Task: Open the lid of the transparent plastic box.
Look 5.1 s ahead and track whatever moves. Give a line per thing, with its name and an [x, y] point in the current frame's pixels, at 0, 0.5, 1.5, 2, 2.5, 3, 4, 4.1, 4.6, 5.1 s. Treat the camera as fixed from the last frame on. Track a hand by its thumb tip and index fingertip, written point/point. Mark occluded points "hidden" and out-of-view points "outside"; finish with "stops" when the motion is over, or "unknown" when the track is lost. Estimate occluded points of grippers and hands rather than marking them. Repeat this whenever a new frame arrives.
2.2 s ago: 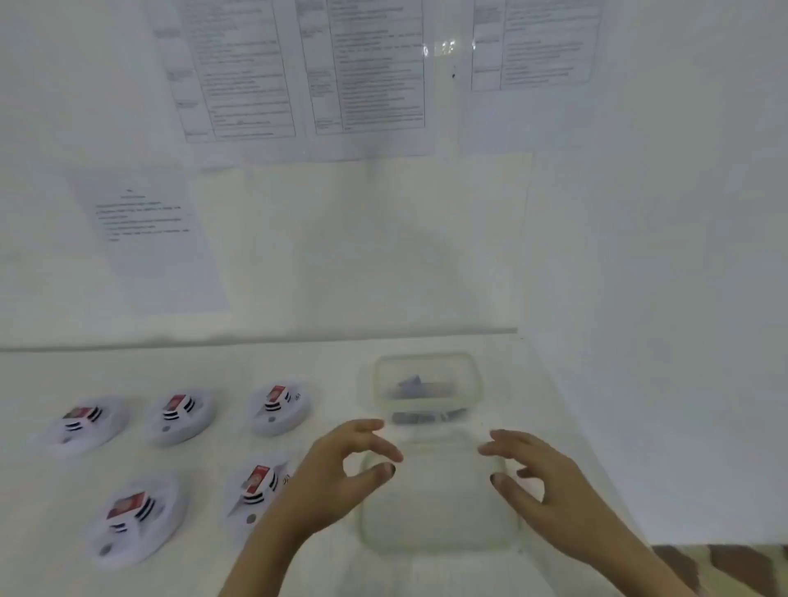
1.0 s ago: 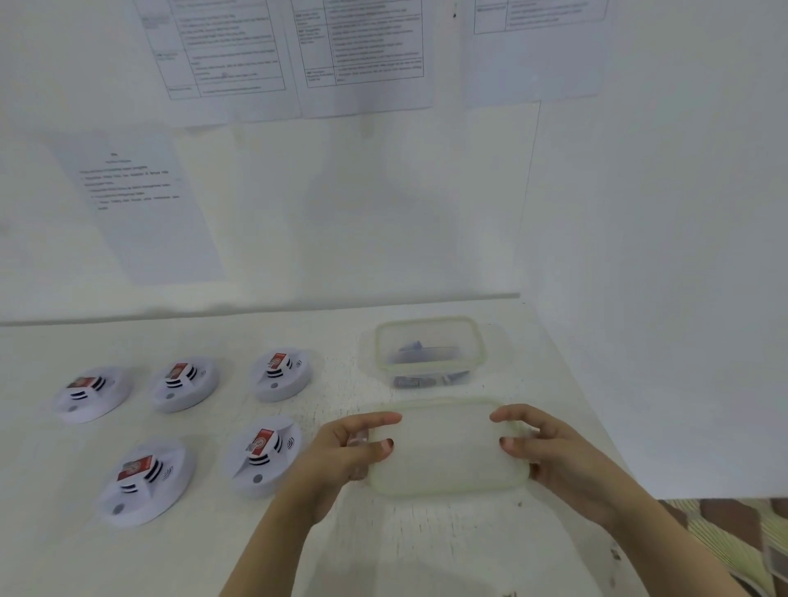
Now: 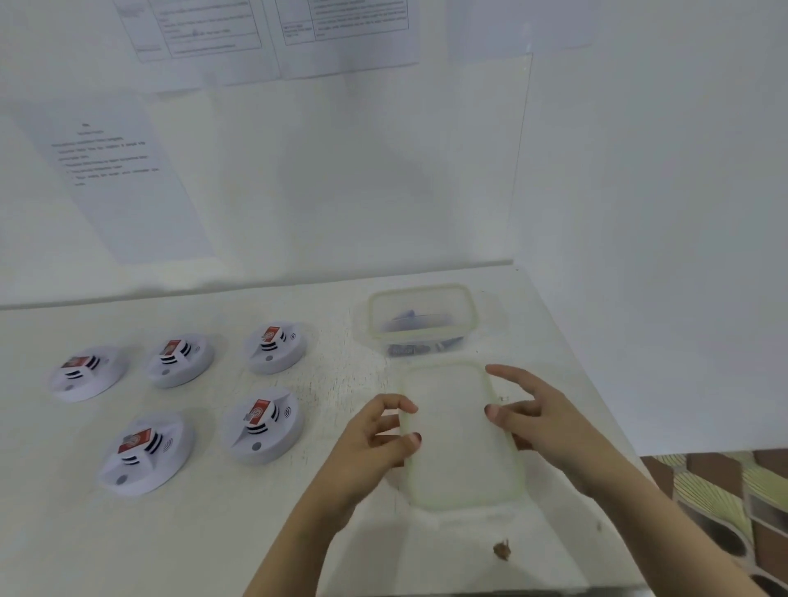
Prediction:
clear lid with green seal: [458, 433] [459, 433] [459, 433] [455, 409] [450, 374] [422, 232] [418, 262] stops
clear plastic box: [458, 448] [459, 448] [458, 447] [453, 424] [449, 416] stops
left hand: [422, 441]/[419, 419] [422, 446]/[410, 416] [413, 418]/[422, 380] [391, 419]/[391, 416] [357, 415]/[368, 378] [354, 228]/[351, 227] [381, 319]/[371, 294] [379, 322]/[372, 294] [386, 327]/[389, 310] [393, 323]/[403, 303]
right hand: [485, 408]/[484, 367] [484, 409]/[475, 380] [482, 404]/[477, 391] [468, 368]/[456, 351] [544, 391]/[507, 360] [482, 219]/[473, 221] [458, 298]/[457, 278] [460, 304]/[458, 281] [470, 322]/[460, 301] [470, 326]/[475, 280]

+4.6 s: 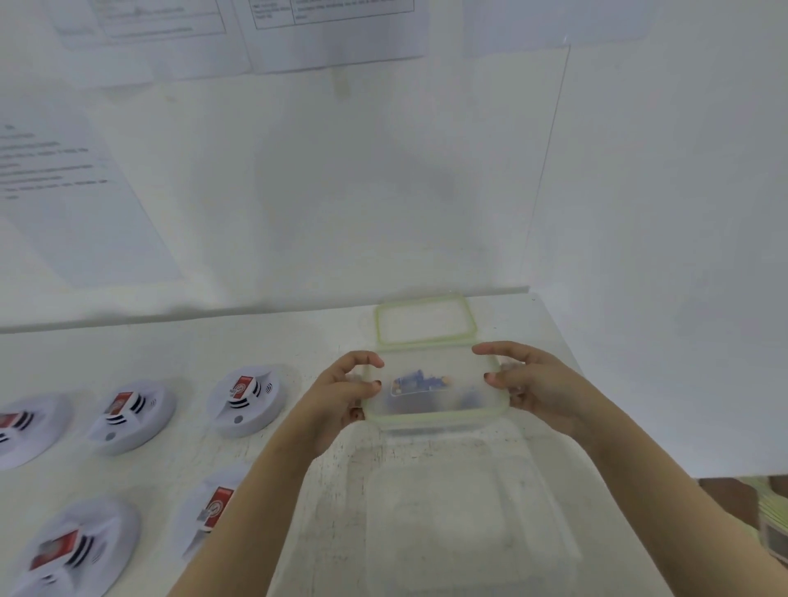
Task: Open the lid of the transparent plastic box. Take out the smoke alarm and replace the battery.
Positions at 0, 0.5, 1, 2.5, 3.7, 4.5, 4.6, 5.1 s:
clear lid with green seal: [433, 383] [435, 383] [438, 383] [448, 389] [416, 287] [417, 319] stops
clear plastic box of assorted batteries: [433, 400] [435, 402] [439, 403] [448, 409] [446, 403] stops
left hand: [381, 389]/[385, 369] [390, 384]/[403, 360] [407, 379]/[421, 357] [377, 387]/[393, 364] [347, 295]/[347, 289] [316, 351]/[319, 341] [295, 376]/[301, 364] [238, 576]/[230, 453]
right hand: [486, 385]/[473, 356] [487, 396]/[490, 328] [466, 370]/[454, 338] [466, 343]/[450, 307] [481, 273]/[487, 273] [459, 313]/[455, 311] [431, 332]/[428, 331] [254, 538]/[258, 487]

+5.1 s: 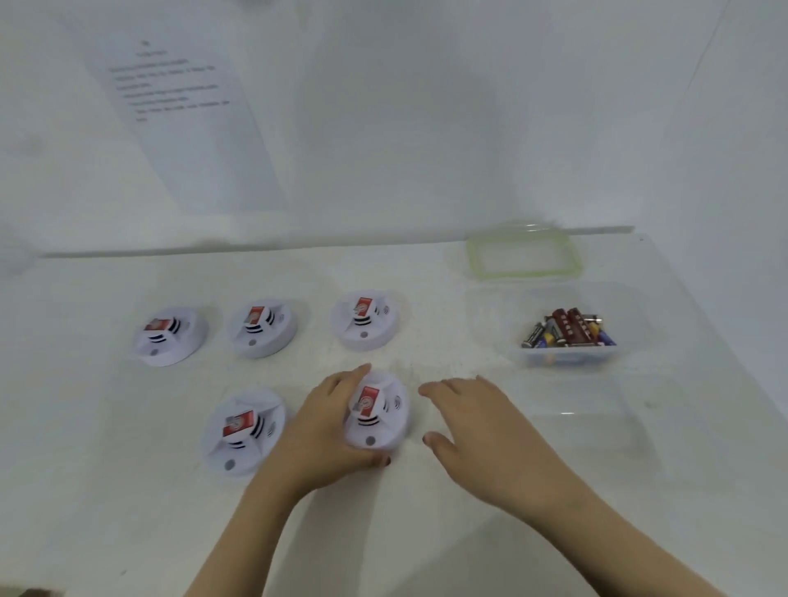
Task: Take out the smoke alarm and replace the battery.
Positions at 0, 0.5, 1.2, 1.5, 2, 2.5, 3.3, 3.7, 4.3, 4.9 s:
white round smoke alarm: [373, 410] [361, 397] [369, 403] [374, 406] [364, 429] [347, 413] [362, 414] [392, 428] [440, 426] [493, 395]
white mounting plate: hidden [371, 394] [362, 396] [365, 399] [355, 425] [379, 393] [360, 490] stops
blue and yellow battery: hidden hidden hidden hidden hidden [360, 429] [377, 419] [411, 434] [463, 431] [531, 396]
blue and yellow battery: hidden hidden hidden hidden hidden [325, 428] [338, 421] [371, 435] [432, 435] [505, 402]
left hand: [393, 455]/[370, 358] [353, 441]/[357, 364] [345, 464]/[353, 352] [341, 467]/[349, 358] [322, 489]/[344, 379] [305, 476]/[324, 371] [321, 480]/[335, 373] [361, 501]/[368, 380] [436, 502]/[428, 382] [503, 449]/[507, 354]
right hand: [421, 421]/[413, 383] [345, 462]/[369, 349] [347, 471]/[352, 347] [351, 438]/[347, 362] [340, 472]/[322, 397] [362, 429]/[365, 360] [357, 425]/[353, 381] [397, 438]/[390, 404] [444, 438]/[450, 410] [524, 404]/[536, 384]

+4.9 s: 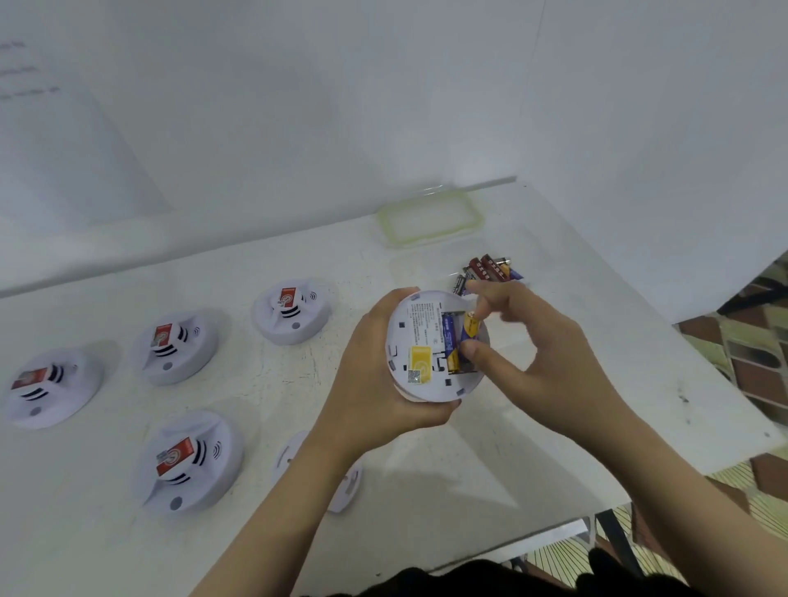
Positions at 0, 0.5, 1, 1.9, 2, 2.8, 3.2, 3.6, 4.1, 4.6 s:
white round smoke alarm: [436, 346] [446, 311] [465, 317] [460, 316] [459, 313] [433, 269] [420, 264] [429, 261] [438, 270] [437, 278]
blue and yellow battery: [469, 335] [535, 356] hidden hidden hidden [570, 357] stops
blue and yellow battery: [451, 342] [460, 307] [479, 315] [478, 316] [480, 314] [534, 381] stops
red battery: hidden hidden hidden hidden hidden hidden [489, 267] [477, 219] [459, 257] [461, 267]
left hand: [456, 389]/[443, 298] [484, 363]/[433, 261] [491, 369]/[454, 268] [485, 363]/[449, 269] [483, 359]/[447, 265] [469, 307]/[415, 233] [451, 297]/[403, 234] [458, 297]/[405, 220] [467, 304]/[420, 223] [464, 315]/[414, 234]
right hand: [466, 341]/[473, 320] [532, 335]/[531, 332] [489, 326]/[471, 279] [481, 350]/[462, 305] [483, 337]/[464, 304] [510, 265]/[493, 263] [496, 248]/[477, 247] [483, 209]/[482, 198] [459, 248]/[441, 218] [463, 257]/[446, 238]

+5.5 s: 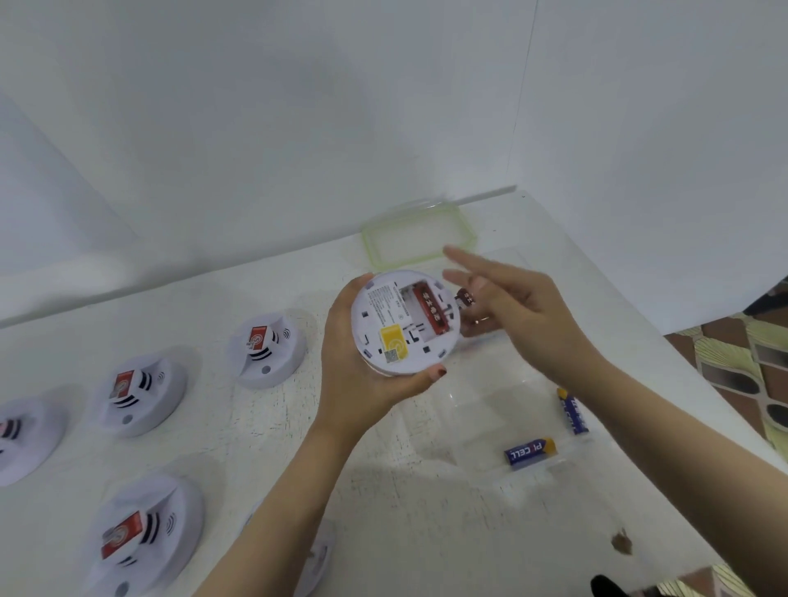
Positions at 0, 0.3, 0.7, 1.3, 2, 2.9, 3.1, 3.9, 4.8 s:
white round smoke alarm: [405, 322] [386, 317] [393, 321] [388, 320] [398, 345] [279, 433] [269, 447] [244, 460] [109, 534]
white mounting plate: [310, 558] [310, 558] [310, 558] [310, 558] [310, 558] [310, 558] [310, 558] [310, 558] [295, 536]
red battery: [431, 308] [411, 302] [416, 308] [412, 308] [424, 332] [306, 404] [298, 422] [275, 441] [150, 513]
red battery: hidden hidden [470, 297] [460, 288] [452, 316] [303, 434] [281, 441] [259, 450] [129, 521]
left hand: [441, 364]/[378, 279] [420, 354]/[360, 275] [428, 358]/[372, 280] [423, 363]/[366, 282] [435, 400]/[375, 307] [326, 485]/[254, 386] [313, 498]/[244, 398] [276, 519]/[217, 409] outside/[100, 452]
right hand: [467, 276]/[445, 249] [472, 294]/[486, 304] [476, 296]/[464, 283] [474, 298]/[450, 291] [445, 309]/[431, 311] [327, 452]/[315, 447] [304, 467]/[293, 462] [271, 478]/[260, 397] outside/[271, 504]

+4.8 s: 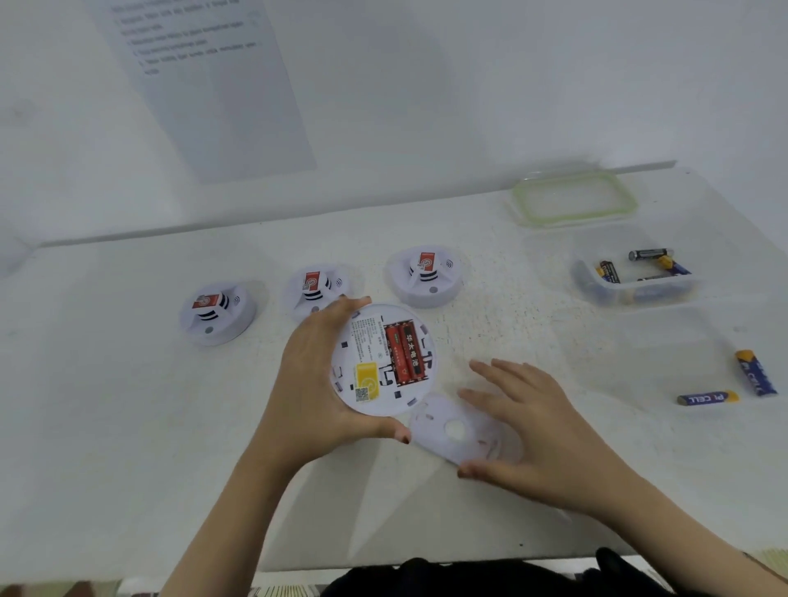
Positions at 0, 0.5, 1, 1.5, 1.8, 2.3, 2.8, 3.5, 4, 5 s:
white round smoke alarm: [383, 359] [379, 352] [445, 362] [488, 369] [492, 369] [492, 363] [491, 355] [500, 340] [477, 335] [475, 361]
white mounting plate: [456, 431] [465, 420] [521, 344] [487, 369] [491, 368] [491, 361] [492, 353] [527, 341] hidden hidden
red battery: [414, 351] [409, 343] [476, 358] hidden hidden hidden hidden hidden hidden hidden
red battery: [398, 353] [394, 346] [460, 359] hidden hidden hidden hidden hidden hidden hidden
left hand: [417, 437]/[377, 297] [418, 415]/[369, 290] [476, 430]/[434, 309] [511, 433]/[474, 313] [517, 435]/[480, 315] [514, 426]/[471, 306] [522, 415]/[472, 298] [524, 414]/[469, 276] [507, 397]/[452, 289] [492, 408]/[445, 317]
right hand: [458, 467]/[452, 393] [469, 454]/[467, 391] [530, 386]/[523, 327] [509, 407]/[493, 325] [517, 402]/[492, 321] [495, 393]/[491, 317] [494, 388]/[510, 317] [519, 358]/[527, 262] [521, 334]/[512, 282] [481, 406]/[487, 317]

